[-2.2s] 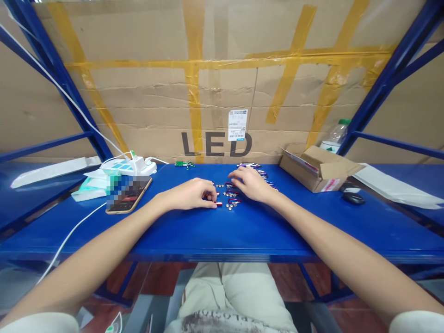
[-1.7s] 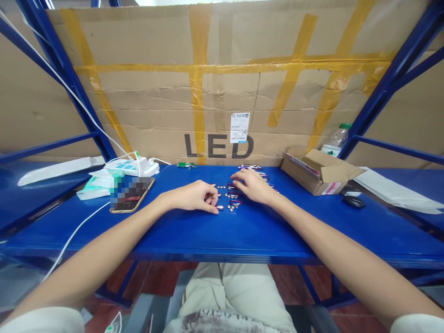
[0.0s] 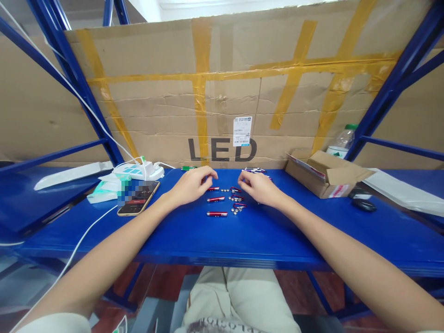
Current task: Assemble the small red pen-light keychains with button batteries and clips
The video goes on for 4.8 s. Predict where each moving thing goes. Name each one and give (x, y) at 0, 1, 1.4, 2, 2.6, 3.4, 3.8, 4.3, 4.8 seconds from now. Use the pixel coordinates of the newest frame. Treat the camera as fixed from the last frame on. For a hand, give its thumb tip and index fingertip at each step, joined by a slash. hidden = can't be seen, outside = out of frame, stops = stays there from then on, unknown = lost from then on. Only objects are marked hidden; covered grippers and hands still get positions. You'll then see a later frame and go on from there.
red pen-light body: (217, 215) (218, 212) (212, 190) stops
left hand: (212, 177)/(216, 180) (226, 214)/(223, 214) (223, 195)/(222, 191) (222, 191)/(219, 188) stops
right hand: (241, 183)/(240, 186) (235, 190)/(236, 194) (232, 207)/(236, 206) (235, 211)/(234, 212) (232, 209)/(234, 213) (229, 212)/(232, 215) (227, 212)/(232, 213) (229, 213)/(233, 215) (228, 207)/(233, 212)

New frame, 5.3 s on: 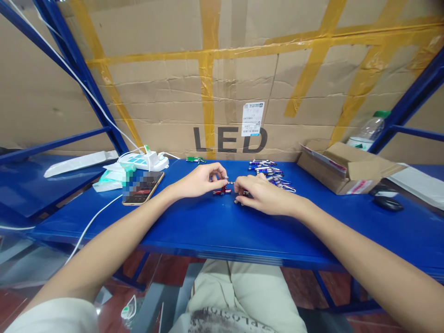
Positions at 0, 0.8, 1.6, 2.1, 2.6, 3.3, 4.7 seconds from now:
red pen-light body: (216, 178) (216, 182) (227, 188) (227, 188) (228, 189) (229, 191) (223, 185)
left hand: (229, 183)/(225, 179) (230, 189)/(225, 184) (234, 197)/(233, 191) (233, 195)/(231, 189) (236, 197)/(232, 190) (239, 202)/(234, 193) (230, 192)/(229, 186)
right hand: (237, 198)/(238, 197) (241, 200)/(239, 197) (243, 186)/(242, 178) (239, 188)/(239, 180) (238, 187)/(238, 182) (241, 191)/(237, 183) (245, 202)/(242, 198)

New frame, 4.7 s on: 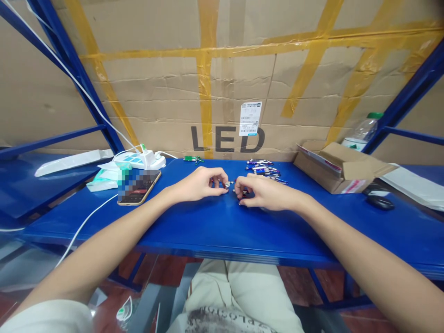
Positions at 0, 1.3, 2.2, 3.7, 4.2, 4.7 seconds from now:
right hand: (243, 202)/(239, 197) (244, 212)/(239, 208) (242, 210)/(242, 203) (242, 209)/(242, 200) (241, 189)/(242, 180) (239, 189)/(237, 175)

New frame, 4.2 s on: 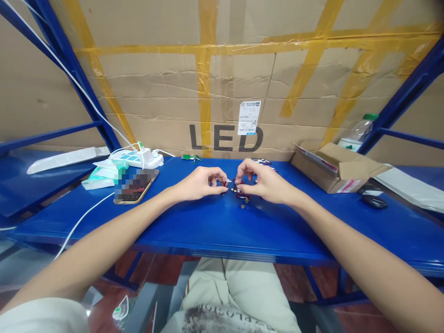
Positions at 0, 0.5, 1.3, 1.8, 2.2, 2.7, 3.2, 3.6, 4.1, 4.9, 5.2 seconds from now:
red pen-light body: (220, 183) (226, 188) (226, 190) (228, 189) (219, 180) (219, 180) (226, 186) (227, 188) (227, 189) (225, 182) (226, 182)
silver button battery: (243, 206) (243, 206) (243, 206) (243, 206) (243, 206) (243, 206) (238, 183) (235, 187) (234, 188) hidden hidden
small end cap with ring: hidden hidden hidden hidden hidden hidden (247, 200) (247, 200) (247, 200) (243, 199) (239, 186)
left hand: (229, 191)/(226, 185) (232, 197)/(231, 191) (237, 199)/(233, 193) (232, 194)/(233, 190) (230, 185)/(225, 179) (229, 184)/(224, 179) (235, 194)/(230, 188) (236, 197)/(233, 192) (235, 197)/(232, 192) (230, 186)/(231, 182) (229, 186)/(231, 182)
right hand: (239, 188)/(240, 179) (237, 188)/(235, 174) (238, 190)/(233, 173) (243, 185)/(239, 173) (245, 206)/(240, 196) (246, 205)/(236, 197) (242, 187)/(243, 177) (239, 190)/(241, 179) (239, 190)/(240, 180) (248, 204)/(246, 202) (243, 190)/(242, 189)

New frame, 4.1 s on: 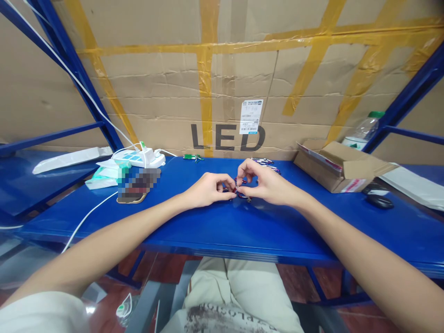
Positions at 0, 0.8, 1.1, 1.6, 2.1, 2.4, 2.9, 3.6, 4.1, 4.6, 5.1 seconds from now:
red pen-light body: (229, 189) (227, 182) (228, 181) (229, 182) (227, 182) (228, 182) (227, 183) (228, 179) stops
small end cap with ring: (249, 200) (244, 199) (240, 186) (239, 179) (238, 179) (237, 181) (235, 182) (235, 178) stops
left hand: (237, 197)/(234, 192) (231, 186)/(233, 182) (230, 185)/(233, 182) (232, 187)/(235, 184) (233, 186)/(235, 183) (233, 186)/(233, 184) (233, 186)/(231, 186) (232, 182)/(231, 181) (231, 182)/(229, 181) (231, 181)/(231, 179) (232, 178)/(234, 180)
right hand: (241, 189)/(242, 179) (250, 203)/(248, 201) (245, 190)/(244, 189) (244, 180)/(243, 180) (243, 180)/(243, 180) (241, 182)/(242, 182) (237, 184)/(239, 182) (233, 179)/(238, 179) (230, 177)/(238, 181) (237, 176)/(238, 181) (242, 178)/(238, 181)

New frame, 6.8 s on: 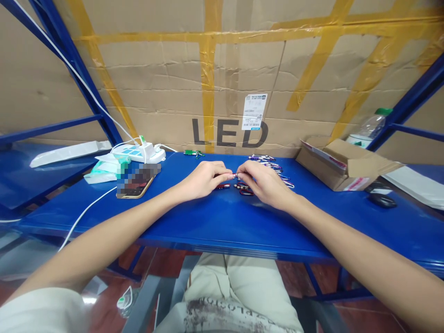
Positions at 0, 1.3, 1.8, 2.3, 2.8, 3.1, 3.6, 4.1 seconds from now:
red pen-light body: (230, 175) (230, 176) (221, 171) (221, 171) (222, 173) (221, 175) (221, 173) (223, 171)
small end cap with ring: (235, 175) (235, 175) (231, 170) (233, 170) (232, 164) (232, 164) (229, 160) (233, 167)
red keychain clip: (246, 192) (246, 192) (245, 192) (245, 189) (249, 179) (250, 178) (242, 174) (243, 170)
left hand: (235, 175)/(232, 183) (234, 178)/(228, 179) (230, 172)/(229, 171) (232, 171)/(230, 174) (235, 165)/(232, 174) (235, 164)/(232, 172) (234, 161)/(229, 169) (235, 171)/(231, 173)
right hand: (240, 175)/(239, 179) (233, 176)/(239, 181) (246, 192)/(246, 194) (243, 191)/(246, 194) (243, 182)/(244, 182) (243, 180)/(241, 179) (242, 177)/(235, 176) (245, 172)/(236, 171)

